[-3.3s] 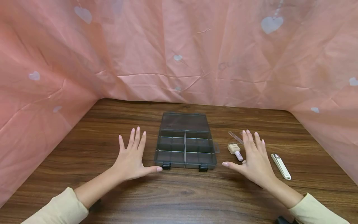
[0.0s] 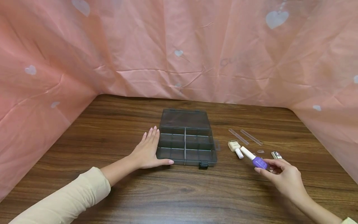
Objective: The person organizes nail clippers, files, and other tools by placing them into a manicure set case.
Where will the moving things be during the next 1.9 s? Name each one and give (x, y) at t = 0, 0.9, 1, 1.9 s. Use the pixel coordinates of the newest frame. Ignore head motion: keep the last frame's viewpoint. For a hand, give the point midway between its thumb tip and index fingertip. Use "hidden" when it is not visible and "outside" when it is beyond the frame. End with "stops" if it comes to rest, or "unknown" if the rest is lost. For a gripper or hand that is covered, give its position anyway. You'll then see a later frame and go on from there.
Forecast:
purple nail polish bottle: (255, 159) (236, 143) (233, 142) (214, 133)
right hand: (263, 166) (244, 148) (242, 146) (221, 136)

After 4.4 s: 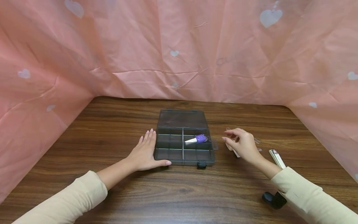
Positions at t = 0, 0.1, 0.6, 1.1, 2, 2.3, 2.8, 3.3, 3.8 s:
cream nail polish bottle: (231, 148) (231, 148) (231, 148) (233, 147) (233, 146) (232, 146) (231, 144) (229, 138) (215, 138)
right hand: (227, 136) (229, 138) (240, 147) (239, 154) (241, 152) (242, 151) (241, 146) (238, 140) (225, 139)

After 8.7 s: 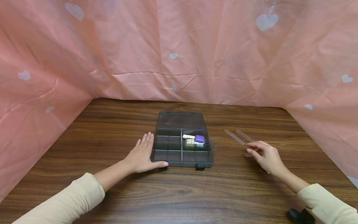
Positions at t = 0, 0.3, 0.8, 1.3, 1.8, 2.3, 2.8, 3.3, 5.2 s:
clear artificial nail tip: (248, 155) (248, 155) (248, 155) (248, 154) (247, 154) (245, 152) (242, 151) (234, 151) hidden
right hand: (250, 148) (252, 151) (252, 155) (253, 157) (253, 157) (252, 155) (248, 153) (241, 153) unknown

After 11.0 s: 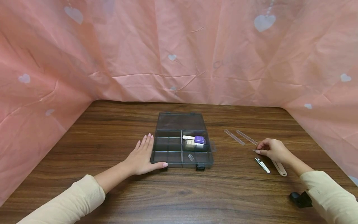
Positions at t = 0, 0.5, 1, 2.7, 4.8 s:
clear artificial nail tip: (255, 150) (254, 147) (252, 146) (239, 149) (203, 152)
right hand: (260, 152) (259, 149) (258, 147) (245, 151) (209, 155)

